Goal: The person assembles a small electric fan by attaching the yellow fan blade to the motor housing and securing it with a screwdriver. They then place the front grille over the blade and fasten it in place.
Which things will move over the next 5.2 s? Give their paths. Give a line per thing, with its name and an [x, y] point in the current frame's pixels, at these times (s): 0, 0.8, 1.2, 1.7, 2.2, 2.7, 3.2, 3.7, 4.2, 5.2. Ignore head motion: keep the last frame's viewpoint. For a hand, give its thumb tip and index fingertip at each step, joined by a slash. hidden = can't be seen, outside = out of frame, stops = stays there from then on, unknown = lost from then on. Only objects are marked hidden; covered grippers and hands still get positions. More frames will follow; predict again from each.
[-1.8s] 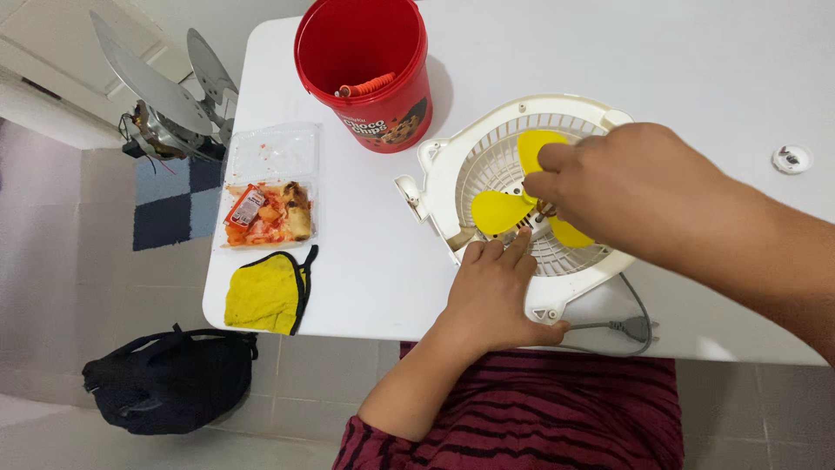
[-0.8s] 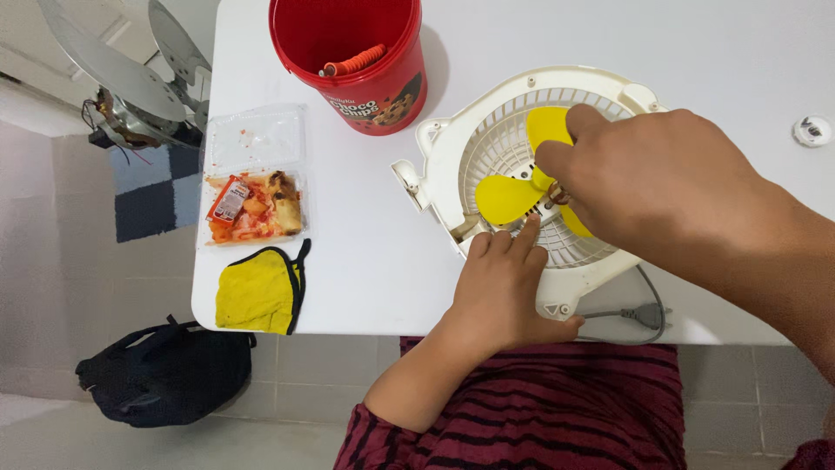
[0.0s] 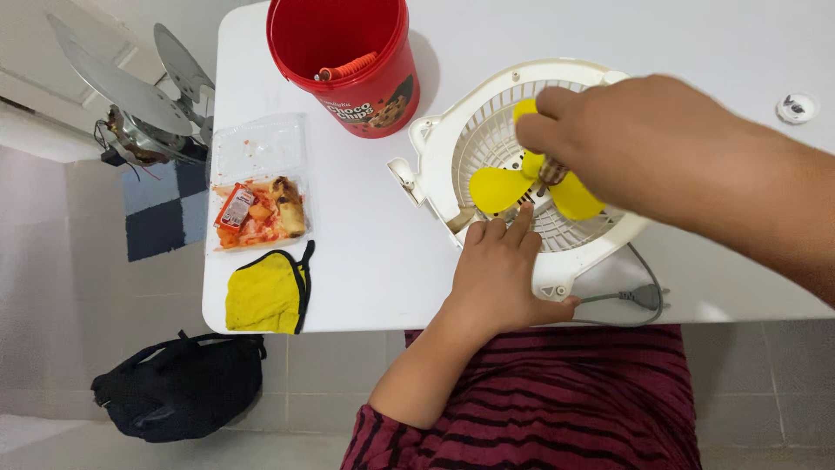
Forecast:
red and white handled screwdriver: [553, 170] [548, 146] [550, 153] [552, 163] [634, 165] [729, 168] [762, 278] outside [777, 178] [778, 162]
left hand: [569, 309]/[528, 238] [569, 306]/[532, 238] [570, 305]/[530, 238] [569, 305]/[529, 237] [571, 305]/[531, 238] [594, 290]/[568, 233] [617, 300]/[588, 299] [466, 273]/[474, 240] [560, 279]/[558, 244] [540, 268]/[522, 222]
right hand: [579, 167]/[551, 137] [566, 175]/[579, 144] [542, 178]/[572, 143] [595, 161]/[568, 140] [544, 193]/[585, 153] [701, 203]/[711, 155] [789, 267]/[776, 250] [828, 225]/outside [766, 205]/[796, 194] [785, 185]/[803, 177]

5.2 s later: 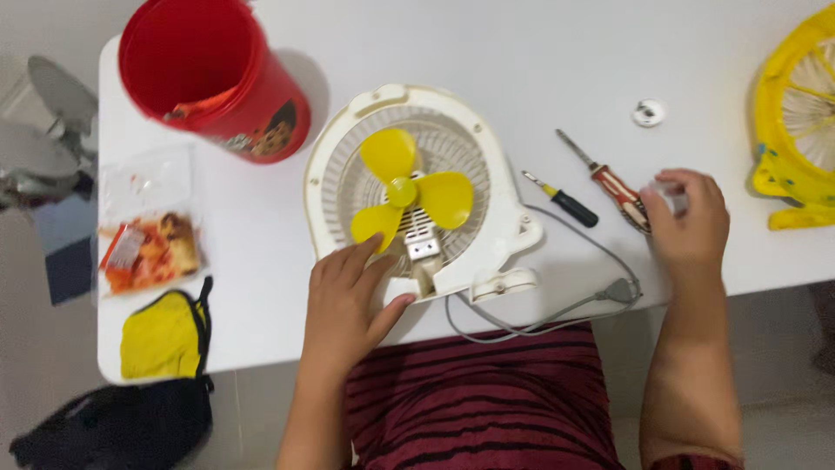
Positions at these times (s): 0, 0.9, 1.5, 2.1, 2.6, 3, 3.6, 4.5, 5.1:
tiny metal screw: hidden hidden hidden [670, 105] [650, 139] hidden hidden hidden [397, 357]
left hand: [411, 298]/[391, 253] [412, 298]/[391, 255] [415, 299]/[393, 255] [416, 297]/[393, 256] [467, 333]/[451, 287] [465, 352]/[458, 333] [471, 354]/[467, 337] [461, 376]/[454, 358] [405, 360]/[400, 349]
right hand: [647, 192]/[661, 184] [648, 115]/[643, 108] [652, 113]/[647, 109] [658, 107]/[654, 101] [656, 152]/[651, 147] [607, 210]/[607, 205] [577, 210]/[567, 200] [560, 224]/[565, 218] [413, 367]/[407, 360]

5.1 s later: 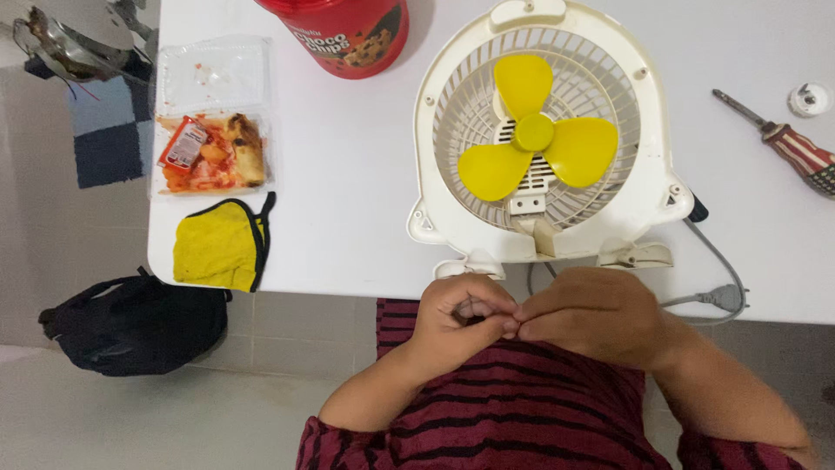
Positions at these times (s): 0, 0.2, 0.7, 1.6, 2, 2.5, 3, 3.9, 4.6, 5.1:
tiny metal screw: [513, 317] [540, 217] [536, 208] hidden hidden hidden [523, 203] [533, 199] hidden hidden
left hand: [508, 320]/[509, 308] [475, 295]/[485, 283] [414, 270]/[426, 266] [396, 252]/[405, 249] [399, 252]/[408, 250] [401, 252]/[408, 249] [419, 269]/[401, 256] [499, 267]/[488, 246] [483, 277]/[468, 253] [483, 277]/[469, 257]
right hand: [536, 332]/[537, 324] [544, 232]/[545, 222] [550, 209]/[544, 200] [557, 207]/[548, 209] [541, 202]/[539, 200] [535, 210]/[532, 203] [531, 230]/[524, 218] [541, 200]/[533, 185] [533, 201]/[525, 200] [536, 199]/[521, 203]

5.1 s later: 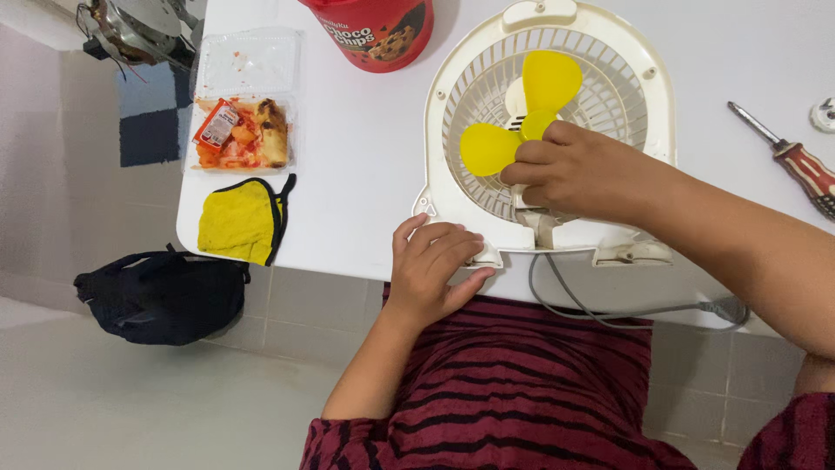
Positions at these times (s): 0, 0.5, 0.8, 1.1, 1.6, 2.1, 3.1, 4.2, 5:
small black and yellow screwdriver: hidden [706, 177] [716, 187] [805, 160] [579, 174] [561, 180] [562, 186] hidden [557, 191]
left hand: [492, 268]/[479, 247] [496, 265]/[485, 246] [499, 265]/[489, 255] [498, 268]/[486, 263] [499, 267]/[487, 264] [499, 264]/[488, 261] [504, 272]/[493, 248] [534, 208]/[546, 170] [534, 193]/[540, 144]
right hand: [550, 196]/[535, 199] [743, 158]/[762, 123] [707, 201]/[728, 186] [789, 177]/[822, 160] [566, 188]/[581, 147] [559, 193]/[554, 158] [557, 202]/[535, 180] [551, 212]/[544, 191] [566, 216]/[562, 193]

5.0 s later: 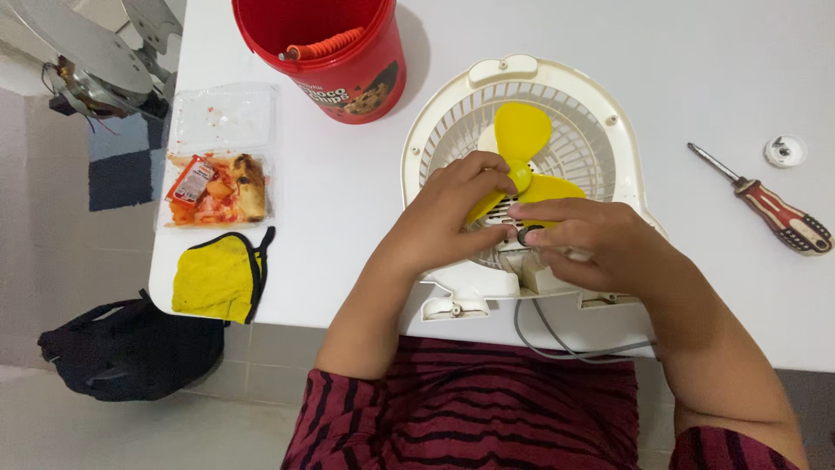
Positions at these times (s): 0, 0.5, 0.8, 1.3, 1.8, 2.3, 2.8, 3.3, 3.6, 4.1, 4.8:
white fan housing with yellow blades: [519, 180] [520, 180] [523, 180] [526, 180] [527, 177] [527, 179] [527, 180] [528, 183] [528, 183] [526, 179] [536, 176]
left hand: [508, 237]/[510, 192] [512, 238]/[512, 193] [509, 238]/[513, 194] [511, 239]/[514, 194] [508, 236]/[514, 192] [511, 235]/[514, 194] [510, 237]/[514, 194] [511, 225]/[512, 189] [513, 225]/[511, 189] [503, 202]/[497, 177] [438, 166]/[448, 112]
right hand: [538, 257]/[533, 236] [542, 259]/[546, 230] [539, 260]/[554, 227] [547, 250]/[538, 243] [540, 258]/[527, 238] [538, 261]/[532, 242] [537, 260]/[533, 233] [553, 251]/[526, 229] [536, 254]/[541, 224] [532, 255]/[523, 224] [546, 247]/[559, 225]

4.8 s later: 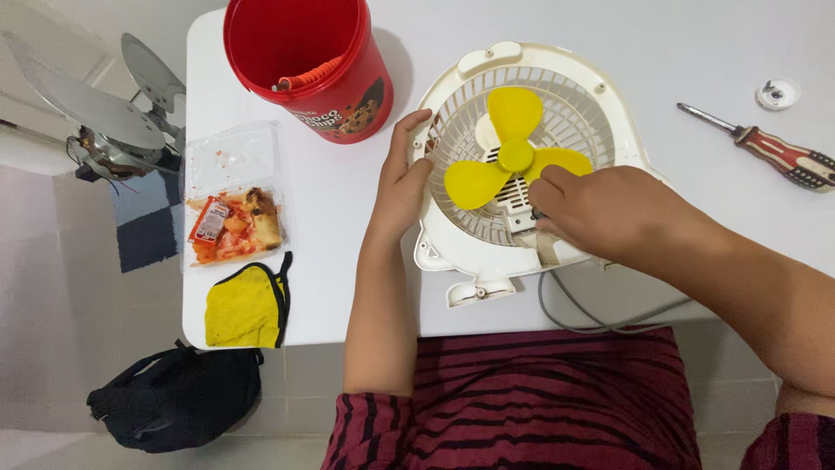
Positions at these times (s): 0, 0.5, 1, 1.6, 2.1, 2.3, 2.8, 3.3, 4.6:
right hand: [545, 227]/[553, 203] [535, 229]/[522, 205] [541, 229]/[517, 208] [544, 227]/[526, 201] [533, 223]/[545, 199] [538, 226]/[534, 193] [536, 220]/[546, 200] [540, 228]/[526, 197] [537, 233]/[552, 202]

